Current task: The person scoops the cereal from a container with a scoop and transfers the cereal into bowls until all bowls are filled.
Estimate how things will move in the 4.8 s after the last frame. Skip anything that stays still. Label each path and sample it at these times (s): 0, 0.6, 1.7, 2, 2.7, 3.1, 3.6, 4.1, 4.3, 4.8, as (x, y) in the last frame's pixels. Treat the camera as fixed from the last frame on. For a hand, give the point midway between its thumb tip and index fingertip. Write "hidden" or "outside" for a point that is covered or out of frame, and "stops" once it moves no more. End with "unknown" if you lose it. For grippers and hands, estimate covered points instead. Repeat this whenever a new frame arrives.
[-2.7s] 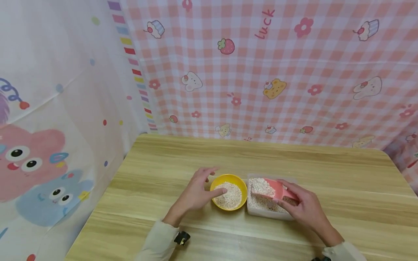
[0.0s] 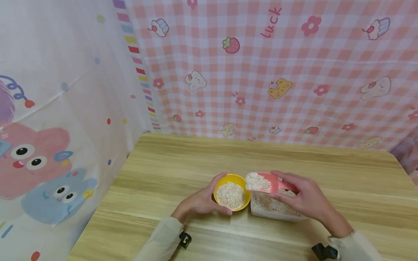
pink plastic scoop: (268, 183) (257, 183) (253, 183) (252, 183) (252, 181) (255, 177) (269, 178) (290, 183) (294, 187) (295, 192)
right hand: (267, 182) (256, 181) (249, 181) (248, 181) (248, 180) (251, 176) (266, 178) (288, 184) (290, 187) (289, 192)

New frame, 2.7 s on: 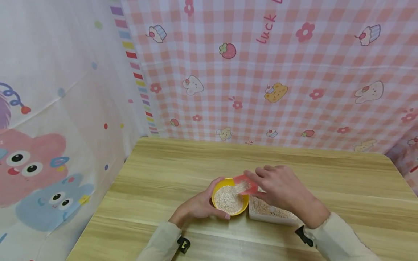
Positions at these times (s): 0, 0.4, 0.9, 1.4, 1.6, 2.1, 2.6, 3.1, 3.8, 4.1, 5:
pink plastic scoop: (250, 184) (252, 180) (266, 181) (287, 186) (291, 190) (292, 195) (288, 196) (286, 195) (280, 198) (276, 201) (271, 203)
left hand: (225, 191) (225, 191) (225, 192) (225, 192) (225, 191) (226, 191) (234, 183) (248, 192) (252, 193) stops
right hand: (246, 183) (248, 180) (263, 181) (285, 187) (288, 190) (286, 195) (282, 195) (280, 195) (274, 195) (272, 199) (265, 201)

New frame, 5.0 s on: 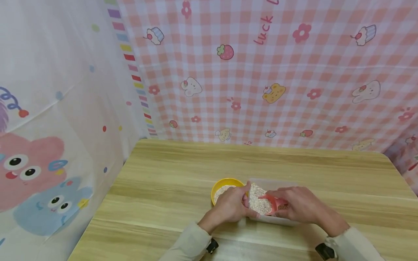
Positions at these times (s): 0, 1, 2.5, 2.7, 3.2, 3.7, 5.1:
pink plastic scoop: (270, 204) (273, 202) (273, 192) stops
right hand: (264, 201) (271, 200) (273, 190) stops

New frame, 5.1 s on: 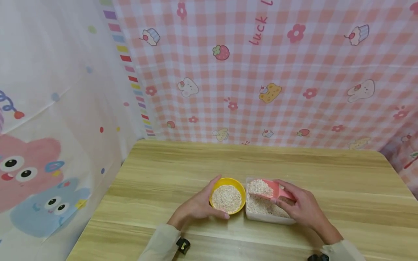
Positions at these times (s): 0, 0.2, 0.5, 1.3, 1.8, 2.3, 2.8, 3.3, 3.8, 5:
pink plastic scoop: (270, 189) (270, 190) (270, 189) (271, 187) (271, 184) (261, 184) (252, 188) (251, 190) (250, 188) (246, 180)
right hand: (269, 188) (270, 188) (269, 188) (271, 186) (272, 184) (260, 183) (251, 186) (248, 188) (248, 187) (242, 179)

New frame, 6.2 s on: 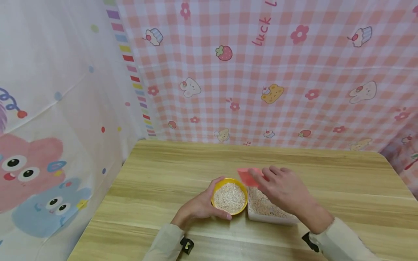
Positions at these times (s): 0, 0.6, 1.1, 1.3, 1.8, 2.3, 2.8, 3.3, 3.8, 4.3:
pink plastic scoop: (253, 177) (277, 181) (288, 190) (291, 191) (292, 195) (289, 204) (279, 205) (272, 203) (271, 200) (269, 198)
left hand: (225, 192) (226, 191) (223, 184) (226, 180) (242, 185) (251, 192) stops
right hand: (252, 174) (274, 180) (285, 189) (287, 190) (287, 194) (284, 202) (275, 204) (270, 201) (266, 199) (263, 195)

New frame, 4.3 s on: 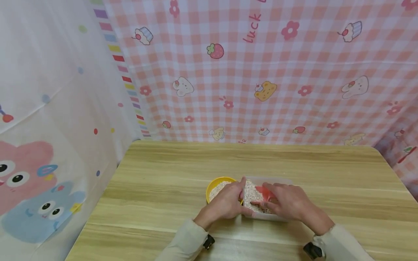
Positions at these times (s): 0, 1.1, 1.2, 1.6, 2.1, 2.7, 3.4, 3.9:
left hand: (247, 191) (247, 191) (247, 191) (247, 191) (246, 191) (247, 191) (247, 190) (232, 180)

